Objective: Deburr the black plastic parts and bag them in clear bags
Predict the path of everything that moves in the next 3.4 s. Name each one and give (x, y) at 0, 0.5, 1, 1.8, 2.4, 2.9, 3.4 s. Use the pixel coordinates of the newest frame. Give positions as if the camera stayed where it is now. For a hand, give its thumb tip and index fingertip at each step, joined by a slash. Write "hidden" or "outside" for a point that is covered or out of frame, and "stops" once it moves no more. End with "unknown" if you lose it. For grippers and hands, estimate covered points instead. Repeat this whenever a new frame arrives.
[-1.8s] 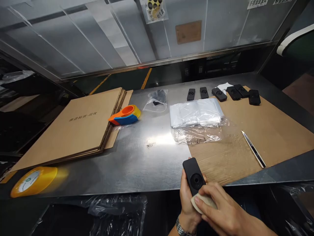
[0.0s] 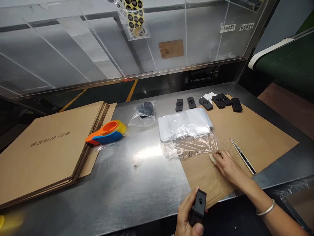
black plastic housing: (198, 208) (209, 227) (209, 233) (199, 201) (203, 208) (205, 209) (194, 199)
beige wedge-shaped pad: (215, 159) (210, 209) (218, 217) (218, 163) stops
cream utility knife: (243, 156) (243, 156) (243, 156) (243, 156) (243, 156) (243, 156) (237, 146)
left hand: (199, 232)/(196, 189) outside/(219, 221) outside/(219, 227) (206, 215)/(197, 185) (208, 211)/(198, 191) (213, 224)/(198, 193) (184, 186)/(205, 202)
right hand: (215, 160)/(210, 154) (221, 228)/(201, 209) outside/(210, 222) (215, 181)/(209, 167) (212, 205)/(206, 196) (214, 196)/(207, 189) (228, 152)/(225, 151)

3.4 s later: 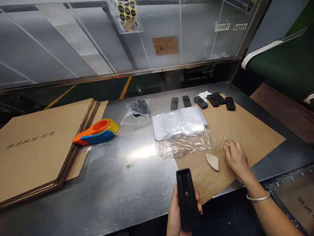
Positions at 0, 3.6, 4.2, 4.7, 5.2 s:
black plastic housing: (187, 198) (154, 207) (163, 202) (163, 202) (168, 199)
cream utility knife: (230, 144) (194, 218) (202, 214) (204, 213) (204, 210)
left hand: (177, 185)/(198, 200) (139, 218)/(157, 195) (149, 199)/(166, 189) (150, 201)/(168, 190) (155, 192)/(174, 188)
right hand: (221, 150)/(218, 149) (204, 225)/(191, 207) (202, 220)/(192, 204) (203, 220)/(195, 205) (205, 214)/(198, 207)

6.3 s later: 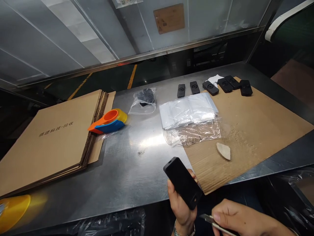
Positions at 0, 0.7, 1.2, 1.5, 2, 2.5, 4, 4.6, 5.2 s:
black plastic housing: (183, 183) (192, 181) (206, 186) (215, 203) (217, 205) (215, 200) (209, 192) (208, 178) (208, 188)
cream utility knife: (220, 227) (217, 188) (211, 198) (218, 181) (225, 171) (225, 171) (221, 166) (235, 167) (230, 176)
left hand: (170, 177)/(191, 175) (182, 171)/(199, 175) (199, 174)/(208, 182) (205, 177)/(221, 192) (206, 181)/(230, 215) (204, 184)/(219, 190) (196, 181)/(216, 193) (194, 166)/(210, 172) (199, 180)/(190, 166)
right hand: (212, 210)/outside (210, 189)/(211, 200) (206, 205)/(213, 207) (212, 191)/(211, 183) (215, 173)/(227, 180) (216, 174)/(217, 178) (211, 164)/(214, 175) (223, 163)/(218, 159) (234, 181)/(221, 172)

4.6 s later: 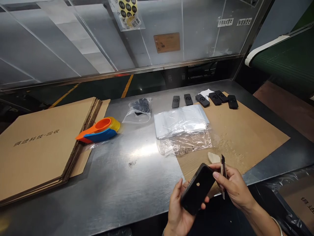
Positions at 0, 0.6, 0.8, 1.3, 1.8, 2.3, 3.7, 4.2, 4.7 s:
black plastic housing: (198, 188) (199, 198) (199, 201) (201, 203) (203, 204) (204, 207) hidden hidden (201, 167)
cream utility knife: (224, 176) (219, 185) (212, 195) (210, 196) (210, 194) (210, 188) (241, 152) stops
left hand: (185, 176)/(200, 181) (190, 190)/(181, 176) (193, 193)/(184, 178) (194, 195)/(187, 179) (197, 197)/(190, 180) (197, 200)/(191, 182) (194, 142)/(196, 132) unknown
right hand: (212, 172)/(208, 168) (221, 189)/(210, 181) (210, 197)/(205, 197) (209, 195)/(207, 198) (208, 192)/(205, 197) (208, 189)/(208, 196) (198, 132)/(196, 135) unknown

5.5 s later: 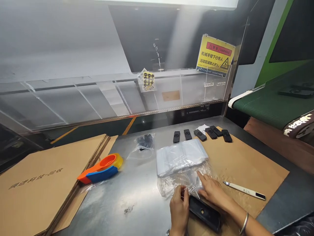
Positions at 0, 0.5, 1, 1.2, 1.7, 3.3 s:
black plastic housing: (204, 213) (204, 213) (204, 213) (203, 214) (215, 220) outside
clear plastic bag: (189, 179) (188, 171) (190, 203) (173, 206) (188, 220) outside
left hand: (187, 189)/(188, 191) (175, 198)/(175, 202) (176, 211)/(178, 218) (166, 208)/(167, 211) (179, 224)/(184, 235) outside
right hand: (200, 190)/(196, 176) (185, 161)/(187, 158) (194, 176)/(196, 174) (207, 195)/(210, 196) (229, 219)/(226, 221) outside

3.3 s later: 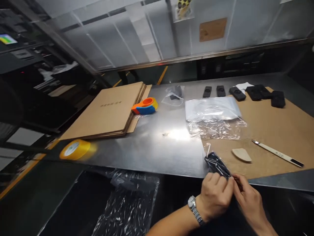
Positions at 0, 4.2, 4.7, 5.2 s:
black plastic housing: outside outside outside (255, 137)
right hand: (232, 182)/(230, 179) outside outside (263, 144)/(271, 129)

